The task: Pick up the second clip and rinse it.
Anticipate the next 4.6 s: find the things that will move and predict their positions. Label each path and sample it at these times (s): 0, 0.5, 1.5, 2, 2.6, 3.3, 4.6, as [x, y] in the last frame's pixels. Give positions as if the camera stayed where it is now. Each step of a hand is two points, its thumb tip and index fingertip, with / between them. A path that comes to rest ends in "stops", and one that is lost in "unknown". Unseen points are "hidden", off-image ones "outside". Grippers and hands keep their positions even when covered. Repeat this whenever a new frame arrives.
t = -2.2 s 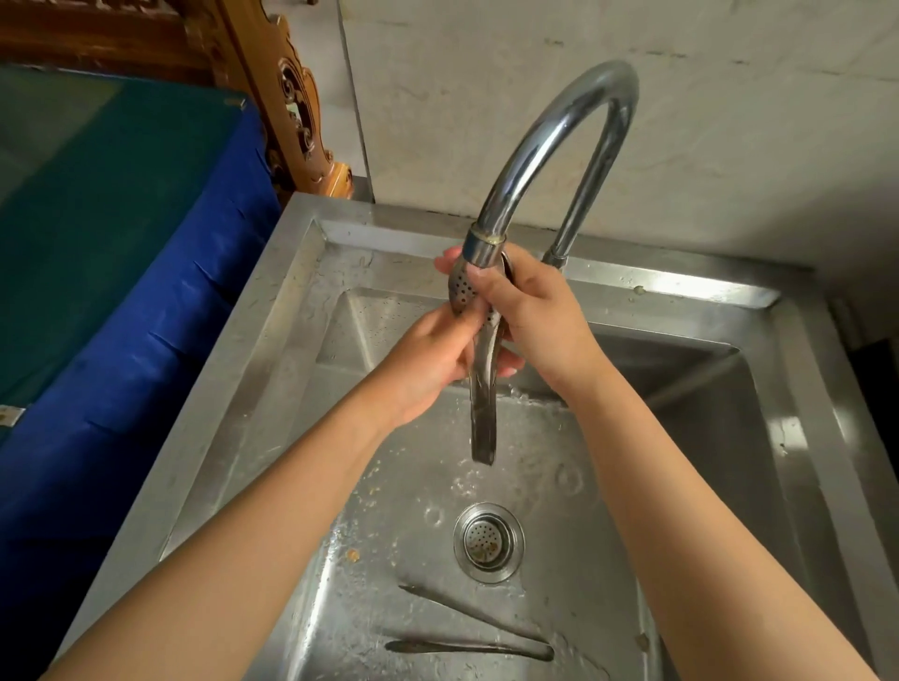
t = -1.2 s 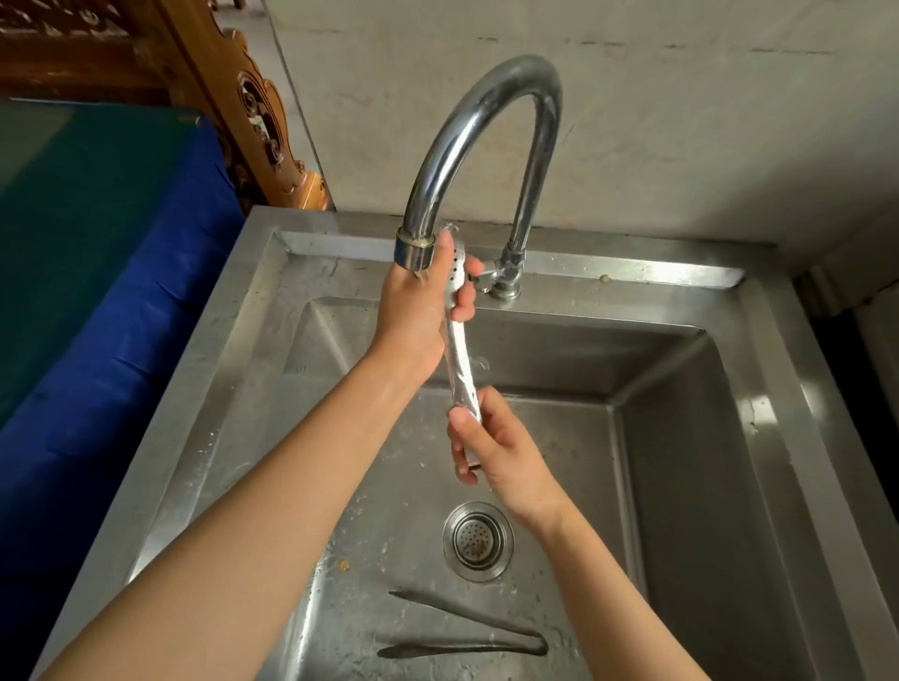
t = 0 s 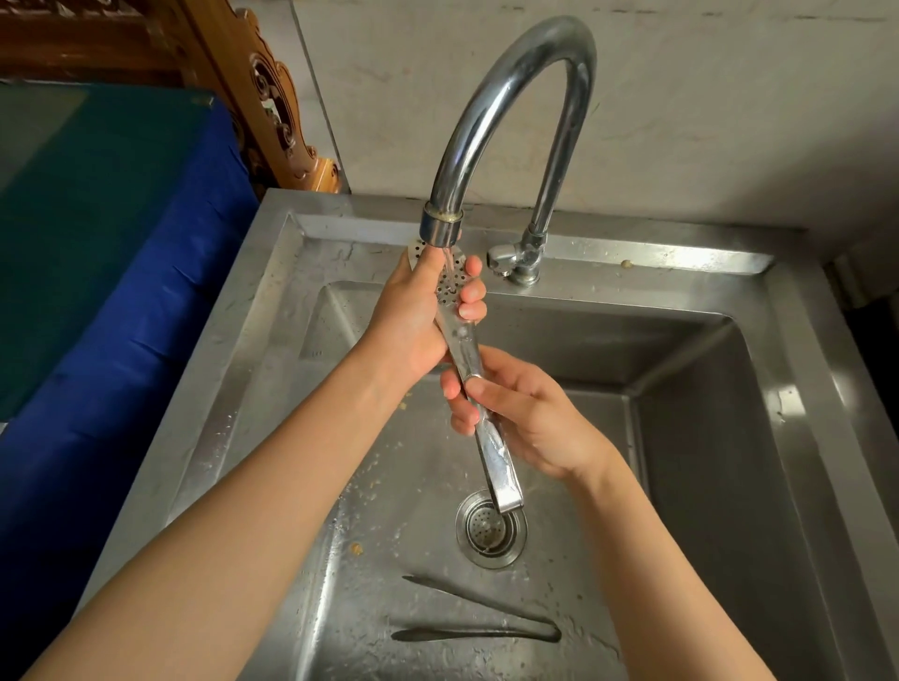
perforated steel tongs: [471, 376] [480, 361] [472, 372] [477, 358] [477, 387] [486, 414] [490, 380]
left hand: [442, 239]/[451, 247] [462, 224]/[475, 226] [439, 236]/[471, 267] [467, 249]/[449, 244] [441, 295]/[455, 287] [433, 300]/[452, 299] [408, 298]/[437, 310]
right hand: [462, 380]/[439, 371] [479, 366]/[446, 358] [477, 375]/[459, 417] [489, 374]/[474, 406] [468, 429]/[450, 445] [460, 444]/[439, 463] [513, 413]/[519, 435]

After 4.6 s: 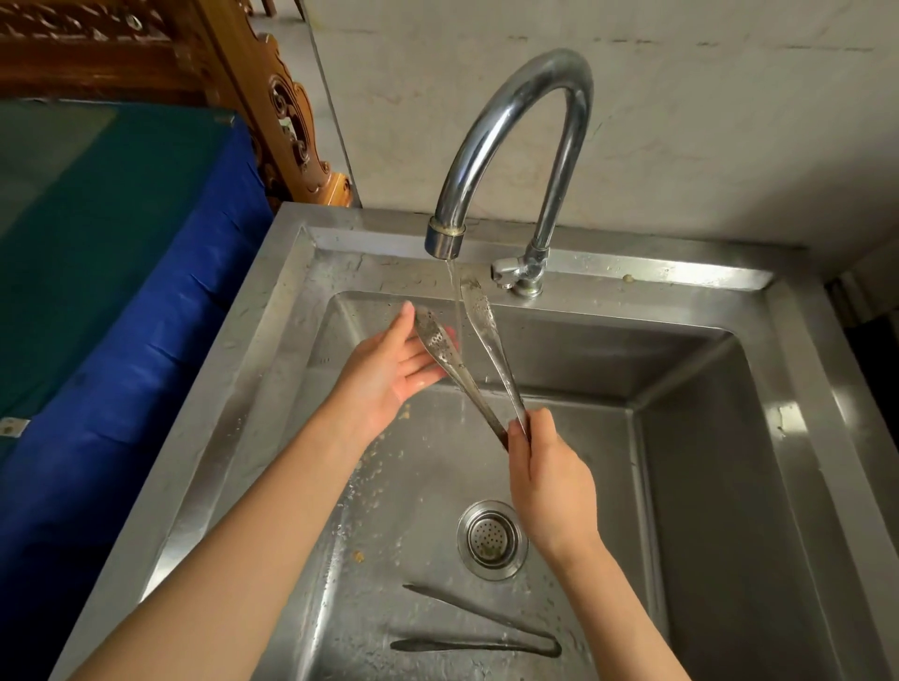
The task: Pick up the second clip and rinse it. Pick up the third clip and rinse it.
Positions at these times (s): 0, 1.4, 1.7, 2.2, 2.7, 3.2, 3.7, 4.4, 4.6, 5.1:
perforated steel tongs: [492, 389] [490, 393] [475, 372] [406, 372] [386, 415] [380, 461] [378, 405] [472, 380] [469, 370] [473, 372]
perforated steel tongs: [476, 629] [476, 629] [476, 629] [476, 629] [476, 629] [471, 604] [468, 408] [500, 380] [493, 369] [497, 375]
left hand: [414, 308]/[442, 320] [433, 309]/[460, 310] [404, 305]/[469, 304] [382, 286]/[407, 298] [380, 332]/[391, 358] [374, 380]/[386, 403] [355, 321]/[379, 337] [437, 289]/[493, 312] [500, 310]/[515, 329] [523, 344]/[519, 346]
right hand: [513, 422]/[519, 443] [483, 443]/[501, 449] [470, 413]/[487, 415] [475, 416]/[457, 437] [462, 658]/[472, 579] [464, 599]/[468, 568] [462, 389]/[456, 408] [483, 360]/[484, 351] [467, 375]/[496, 349] [477, 436]/[480, 444]

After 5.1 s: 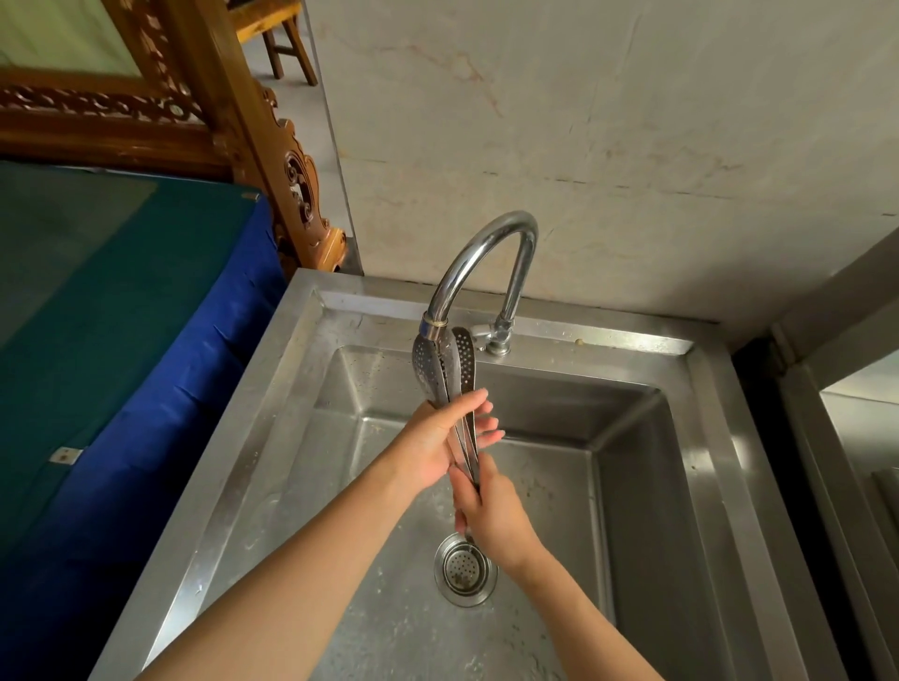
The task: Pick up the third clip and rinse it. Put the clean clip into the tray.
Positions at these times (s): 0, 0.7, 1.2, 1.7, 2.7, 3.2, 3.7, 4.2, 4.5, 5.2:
perforated steel tongs: [451, 418] [403, 458] [392, 444] [389, 436] [429, 374] [433, 400] [511, 440] outside outside outside
perforated steel tongs: [466, 424] [414, 460] [399, 442] [398, 434] [438, 370] [445, 397] [527, 452] outside outside outside
left hand: [489, 398]/[486, 400] [444, 425]/[433, 403] [431, 426]/[410, 455] [429, 411]/[412, 432] [450, 339]/[448, 357] [458, 369]/[450, 394] [553, 427]/[539, 447] outside outside outside
right hand: [453, 469]/[455, 476] [421, 354]/[429, 343] [415, 338]/[408, 336] [447, 319]/[435, 352] [479, 352]/[487, 351] [491, 360]/[481, 389] [586, 435]/[577, 455] outside outside outside

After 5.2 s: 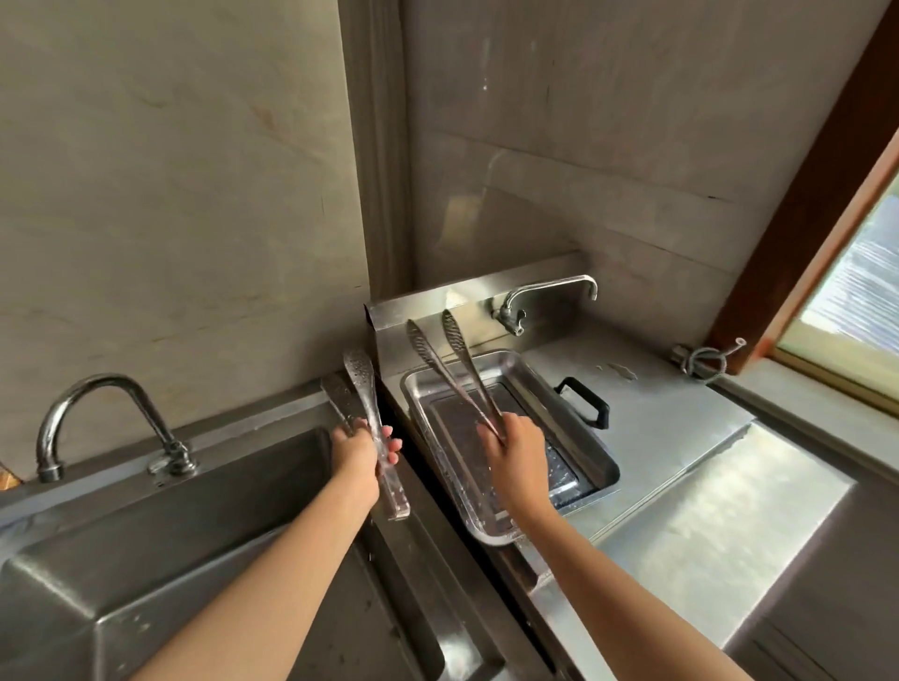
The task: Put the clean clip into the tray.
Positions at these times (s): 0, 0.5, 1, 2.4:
perforated steel tongs: [369, 438] [379, 457] [423, 457] [477, 452]
perforated steel tongs: [469, 385] [530, 425] [530, 423] [525, 428]
left hand: [362, 427]/[366, 424] [357, 430]/[372, 429] [411, 438]/[417, 439] [452, 480]/[436, 448]
right hand: [481, 426]/[489, 433] [532, 443]/[547, 447] [538, 454]/[550, 447] [489, 466]/[501, 459]

